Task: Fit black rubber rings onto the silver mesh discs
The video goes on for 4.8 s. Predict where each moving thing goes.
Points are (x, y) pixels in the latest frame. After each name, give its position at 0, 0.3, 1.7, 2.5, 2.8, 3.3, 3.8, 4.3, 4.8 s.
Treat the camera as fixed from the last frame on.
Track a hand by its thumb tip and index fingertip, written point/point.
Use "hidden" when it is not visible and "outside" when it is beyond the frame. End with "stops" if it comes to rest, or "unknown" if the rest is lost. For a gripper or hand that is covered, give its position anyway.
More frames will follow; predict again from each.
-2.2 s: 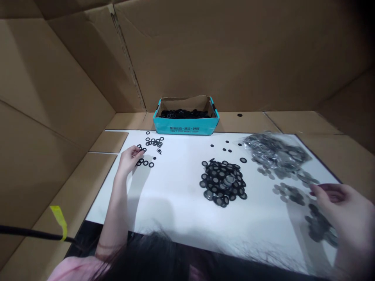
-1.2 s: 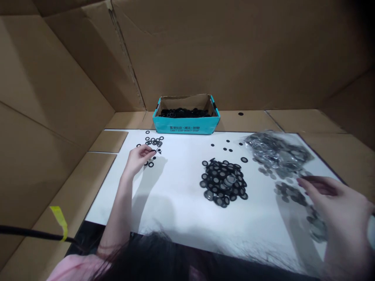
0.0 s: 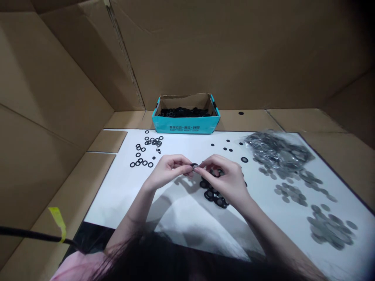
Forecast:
left hand: (194, 168)/(192, 169) (195, 169)/(192, 172) (199, 167)/(193, 170) (198, 172)/(191, 175) (196, 168)/(191, 169) (197, 173)/(191, 173) (195, 174)/(190, 176) (205, 175)/(200, 164) (197, 168)/(195, 166)
right hand: (196, 167)/(200, 171) (193, 170)/(203, 179) (198, 165)/(199, 176) (196, 167)/(198, 177) (197, 165)/(197, 175) (198, 166)/(198, 175) (195, 168)/(200, 179) (201, 160)/(203, 176) (200, 164)/(201, 175)

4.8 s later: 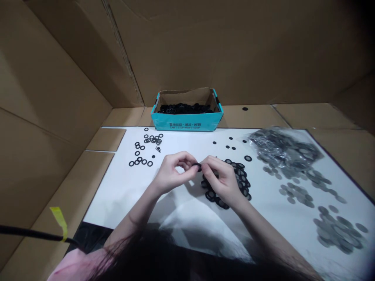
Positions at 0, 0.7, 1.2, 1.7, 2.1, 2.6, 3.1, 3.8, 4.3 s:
black rubber ring: (199, 167) (203, 166) (203, 166) (200, 165) (204, 166) (202, 168) (202, 170) (201, 169) (212, 166)
silver mesh disc: (199, 167) (203, 166) (203, 166) (200, 165) (204, 166) (202, 168) (202, 170) (201, 169) (212, 166)
left hand: (198, 169)/(196, 167) (208, 174)/(205, 164) (206, 174)/(203, 163) (202, 169)/(199, 169) (207, 173)/(206, 160) (209, 176)/(205, 166) (204, 173)/(207, 166) (202, 172)/(198, 170) (185, 155)/(186, 152)
right hand: (201, 165)/(202, 176) (204, 160)/(203, 175) (205, 162)/(201, 172) (203, 163)/(202, 173) (206, 161)/(203, 174) (206, 161)/(198, 171) (201, 170)/(197, 168) (205, 171)/(197, 162) (213, 171)/(207, 162)

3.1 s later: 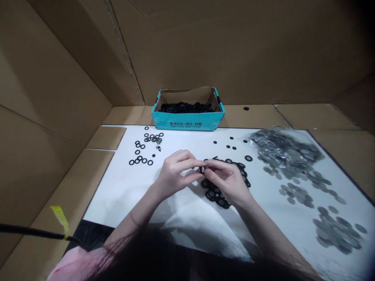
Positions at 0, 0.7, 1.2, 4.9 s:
black rubber ring: (203, 169) (202, 168) (213, 165) hidden
silver mesh disc: (203, 169) (202, 168) (213, 165) hidden
left hand: (205, 172)/(208, 166) (203, 172)/(199, 170) (186, 155)/(187, 152) (148, 153)/(145, 154)
right hand: (202, 169)/(198, 167) (206, 171)/(199, 162) (214, 170)/(208, 162) (316, 192)/(319, 193)

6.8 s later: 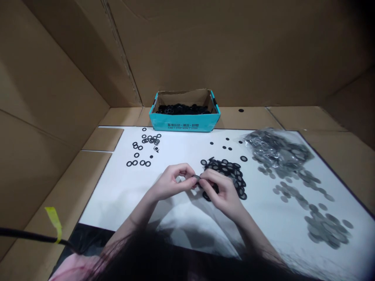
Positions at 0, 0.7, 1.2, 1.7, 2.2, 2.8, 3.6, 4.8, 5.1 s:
black rubber ring: (196, 177) (196, 181) (197, 175) (195, 179) (197, 175) (198, 176) (196, 179) (203, 174) (199, 172)
left hand: (198, 180)/(193, 182) (199, 185)/(193, 185) (200, 178)/(196, 179) (196, 183)/(194, 182) (199, 180)/(196, 179) (200, 182)/(195, 180) (197, 185)/(193, 182) (205, 182)/(203, 169) (200, 176)/(197, 173)
right hand: (200, 179)/(199, 187) (201, 182)/(201, 190) (201, 178)/(201, 184) (199, 179)/(200, 187) (202, 176)/(200, 184) (204, 178)/(202, 184) (200, 179)/(201, 186) (207, 171)/(205, 182) (204, 172)/(201, 180)

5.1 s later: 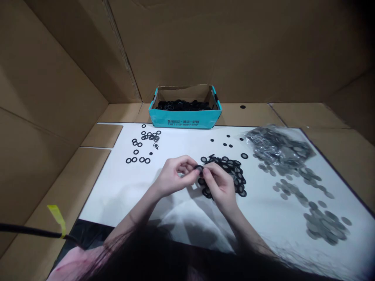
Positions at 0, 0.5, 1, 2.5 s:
left hand: (200, 173)/(197, 170) (199, 176)/(196, 175) (208, 180)/(204, 169) (209, 181)/(204, 171)

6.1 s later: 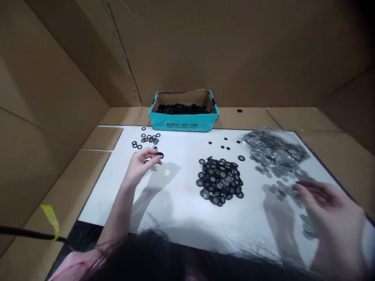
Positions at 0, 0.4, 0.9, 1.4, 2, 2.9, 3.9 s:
black rubber ring: (159, 155) (195, 172) (196, 173) (196, 174) (195, 177) (193, 175) (196, 172)
silver mesh disc: hidden (209, 178) (199, 174) (197, 175) (196, 177) (195, 176) (197, 173)
left hand: (162, 157)/(159, 156) (196, 175)/(192, 175) (197, 176)/(197, 178) (197, 174)/(194, 177) (196, 179)/(191, 181) (195, 180)/(192, 180) (201, 177)/(194, 179)

